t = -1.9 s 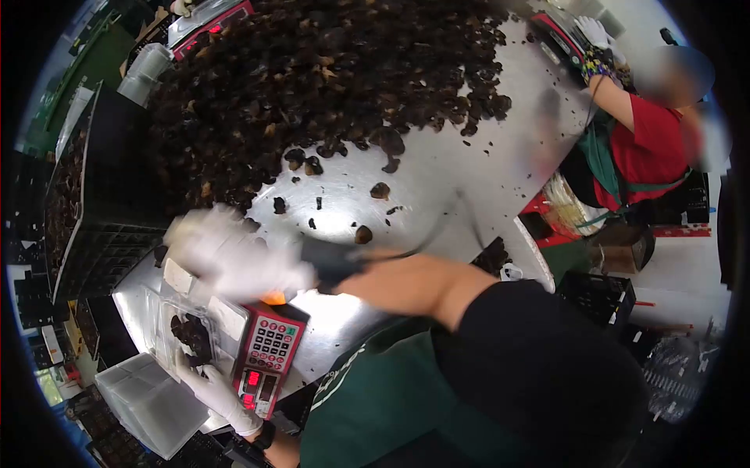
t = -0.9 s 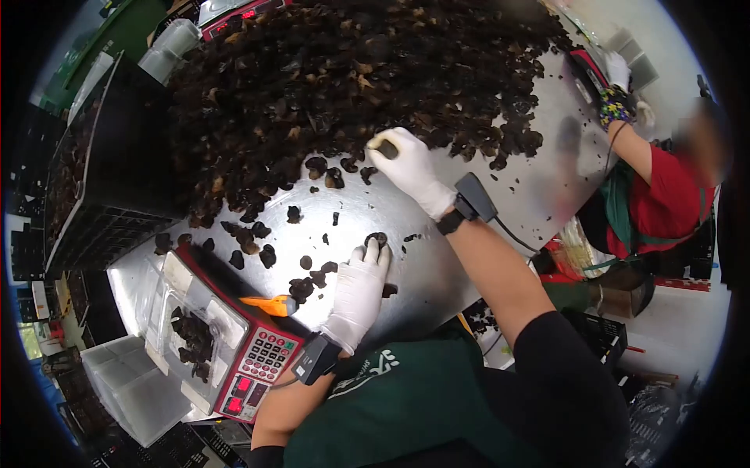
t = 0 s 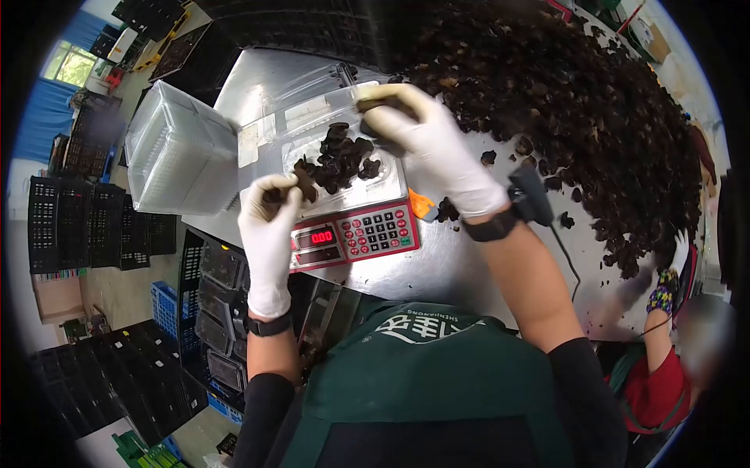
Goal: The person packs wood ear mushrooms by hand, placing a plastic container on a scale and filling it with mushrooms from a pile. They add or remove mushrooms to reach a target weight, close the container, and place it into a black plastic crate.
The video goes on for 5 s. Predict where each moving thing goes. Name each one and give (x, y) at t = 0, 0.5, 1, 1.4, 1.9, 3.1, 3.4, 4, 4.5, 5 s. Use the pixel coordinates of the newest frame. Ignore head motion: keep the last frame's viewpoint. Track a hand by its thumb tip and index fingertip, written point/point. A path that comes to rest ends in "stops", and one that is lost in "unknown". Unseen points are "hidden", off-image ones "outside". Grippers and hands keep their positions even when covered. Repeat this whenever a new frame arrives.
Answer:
handful of dark wood ear mushrooms: hidden hidden (476, 100) (496, 118) (509, 130) (482, 128) (417, 103) (337, 138) hidden hidden
left hand: (297, 192)/(290, 181) (302, 186)/(300, 133) (308, 158)/(305, 125) (300, 164)/(294, 129) (298, 168)/(284, 131) (296, 184)/(296, 147) (314, 174)/(303, 131) (286, 171)/(272, 142) (313, 169)/(300, 132) (236, 178)/(220, 147)
right hand: (370, 115)/(362, 99) (439, 107)/(442, 72) (469, 116)/(475, 84) (489, 113)/(490, 108) (500, 126)/(502, 110) (486, 96)/(468, 92) (413, 58)/(386, 59) (323, 131)/(305, 107) (353, 130)/(325, 96) (351, 134)/(325, 111)

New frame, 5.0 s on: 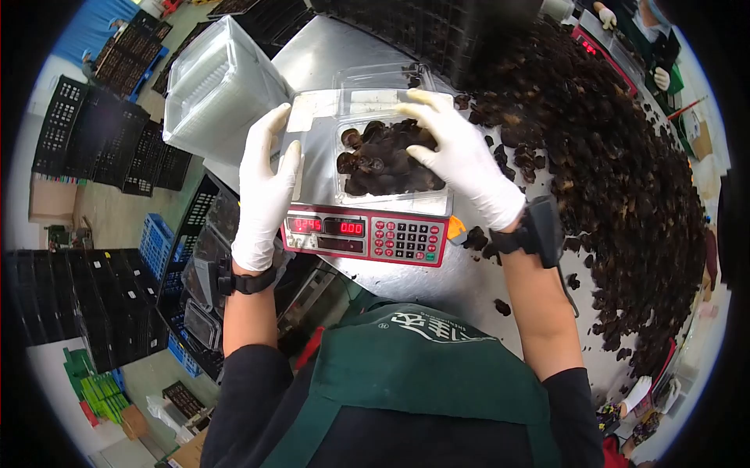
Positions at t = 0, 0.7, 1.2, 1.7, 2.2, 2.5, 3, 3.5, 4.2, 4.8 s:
small wood ear mushroom piece: hidden hidden hidden hidden hidden (384, 121) (557, 227) (542, 340) hidden hidden
left hand: (293, 144)/(287, 106) (288, 139)/(280, 106) (344, 95)/(325, 74) (381, 135)/(388, 117) (367, 138)/(370, 134) (357, 144)/(361, 135) (334, 136)/(344, 108) (362, 118)/(370, 114) (324, 108)/(327, 107) (317, 92)/(306, 78)
right hand: (422, 141)/(406, 110) (498, 187)/(490, 162) (463, 195)/(461, 167) (445, 162)/(454, 127) (411, 139)/(414, 110) (395, 124)/(393, 108) (554, 237)/(555, 214) (560, 330)/(549, 325) (544, 371)/(542, 362) (479, 232)/(477, 207)

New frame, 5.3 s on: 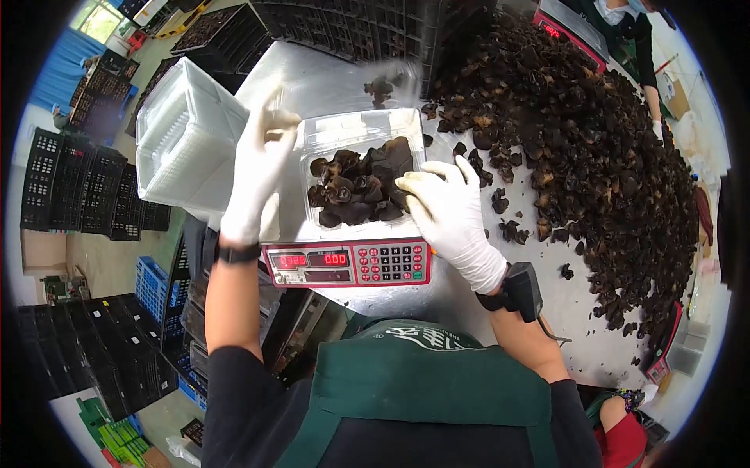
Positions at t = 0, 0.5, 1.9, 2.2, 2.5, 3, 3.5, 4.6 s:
clear plastic clamshell container: (360, 178) (373, 186) (244, 292) (214, 383) (215, 395) (221, 377) hidden hidden
left hand: (286, 133)/(282, 91) (314, 225)/(325, 189) (223, 349)/(213, 320) (218, 397)/(210, 404) (223, 403)/(213, 412) (214, 394)/(206, 395) (168, 165)/(167, 153) (352, 231)/(365, 205)
right hand: (416, 199)/(408, 186) (435, 190)/(438, 168) (294, 315)/(291, 266) (417, 277)/(415, 244) (464, 276)/(464, 246) (492, 285)/(492, 256) (486, 302)/(489, 279) (480, 200)/(487, 175)

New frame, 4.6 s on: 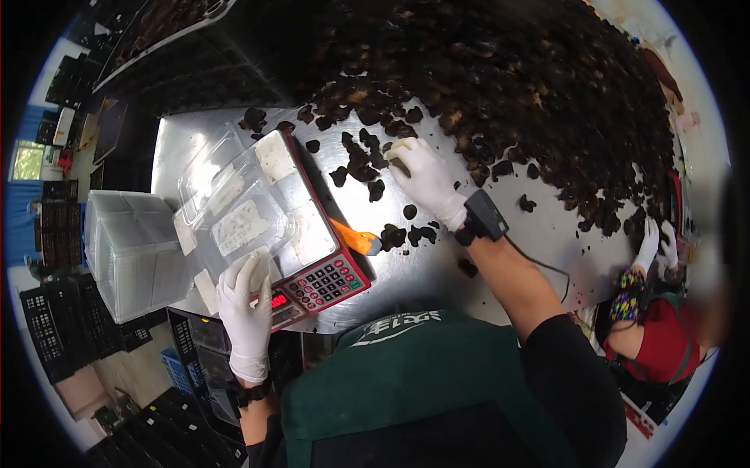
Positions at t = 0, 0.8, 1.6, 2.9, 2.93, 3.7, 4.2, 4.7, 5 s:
handful of dark wood ear mushrooms: (396, 161) (365, 134) (253, 235) (253, 235) (253, 235) hidden hidden hidden hidden
handful of dark wood ear mushrooms: hidden hidden (327, 113) (403, 101) (403, 98) (240, 241) (277, 209) hidden hidden
handful of dark wood ear mushrooms: hidden hidden hidden hidden hidden hidden (474, 157) (459, 137) (426, 120)
left hand: (264, 281)/(257, 257) (223, 286)/(214, 267) (238, 281)/(215, 241) (243, 278)/(225, 240) (244, 278)/(227, 241) (256, 259)/(207, 234) (274, 255)/(246, 212) (227, 276)/(191, 249) (186, 300)/(154, 286)
right hand: (389, 179)/(384, 150) (345, 138)/(343, 132) (329, 127)/(319, 98) (394, 98)/(391, 92) (395, 95)/(390, 91) (241, 253)/(222, 221) (460, 189)/(479, 144) (450, 133)/(453, 125) (414, 121)/(419, 109)

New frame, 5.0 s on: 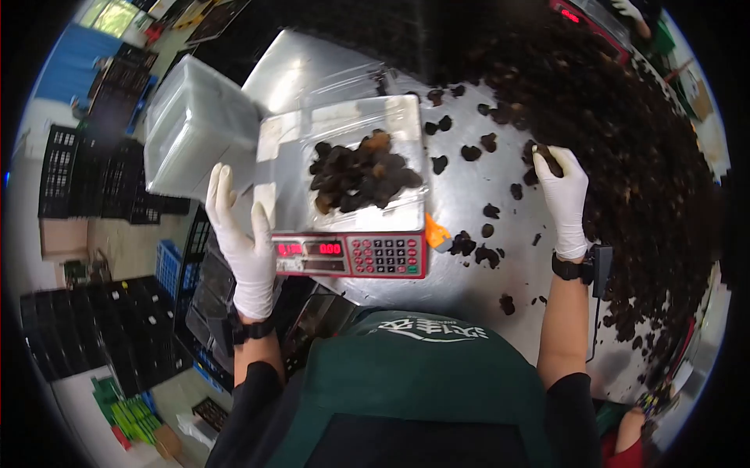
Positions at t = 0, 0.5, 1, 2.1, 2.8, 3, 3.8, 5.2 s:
handful of dark wood ear mushrooms: (546, 161) (364, 153) (485, 153) hidden hidden hidden hidden hidden
left hand: (253, 202)/(227, 170) (235, 236)/(201, 208) (236, 216)/(206, 184) (283, 198)/(286, 169) (257, 212)/(255, 184) (242, 123)/(241, 102) (289, 113)/(277, 81) (309, 228)/(295, 198)
right hand: (538, 157)/(545, 149) (334, 163)/(346, 127) (485, 118)/(468, 120) (516, 167)/(498, 163) (452, 275)/(434, 288) (461, 266)/(443, 275) (392, 195)/(389, 177) (424, 187)/(415, 167)

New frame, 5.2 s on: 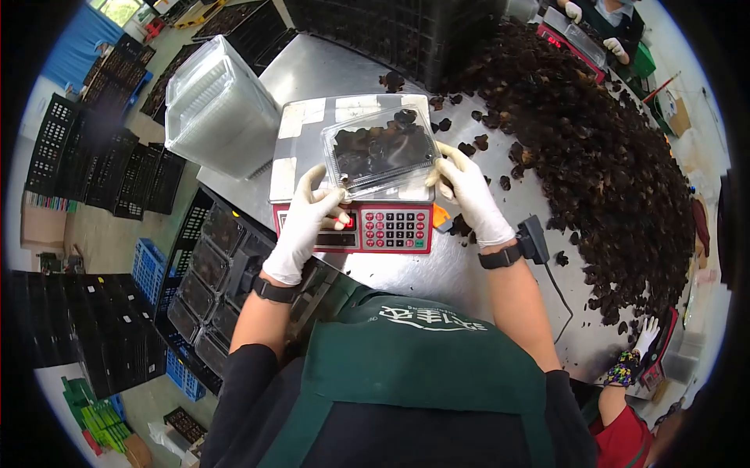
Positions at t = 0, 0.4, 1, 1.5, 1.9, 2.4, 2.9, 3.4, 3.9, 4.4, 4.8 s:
clear plastic clamshell container: (381, 150) (376, 149) (339, 220) (253, 260) hidden hidden hidden hidden hidden hidden hidden
clear plastic clamshell container: hidden hidden hidden hidden hidden (210, 46) (392, 141) (397, 135) (391, 141) stops
handful of dark wood ear mushrooms: hidden hidden hidden hidden hidden hidden (481, 188) (520, 151) (536, 159) (497, 136) (364, 169)
left hand: (336, 191)/(318, 169) (272, 139)/(259, 113) (311, 233)/(305, 228) (257, 276)/(244, 269) (202, 111)/(198, 93) (184, 79)/(185, 66) (382, 210)/(389, 179) (373, 204)/(371, 173) (367, 194)/(367, 165) (351, 185)/(349, 152) (361, 192)/(340, 141)
right hand: (438, 160)/(428, 148) (478, 229)/(464, 221) (386, 241)/(385, 254) (412, 250)/(399, 252) (477, 276)/(464, 273) (503, 241)/(504, 228) (479, 194)/(485, 187) (508, 160)/(523, 139) (536, 147)/(530, 146) (499, 117)/(480, 112) (366, 166)/(368, 146)

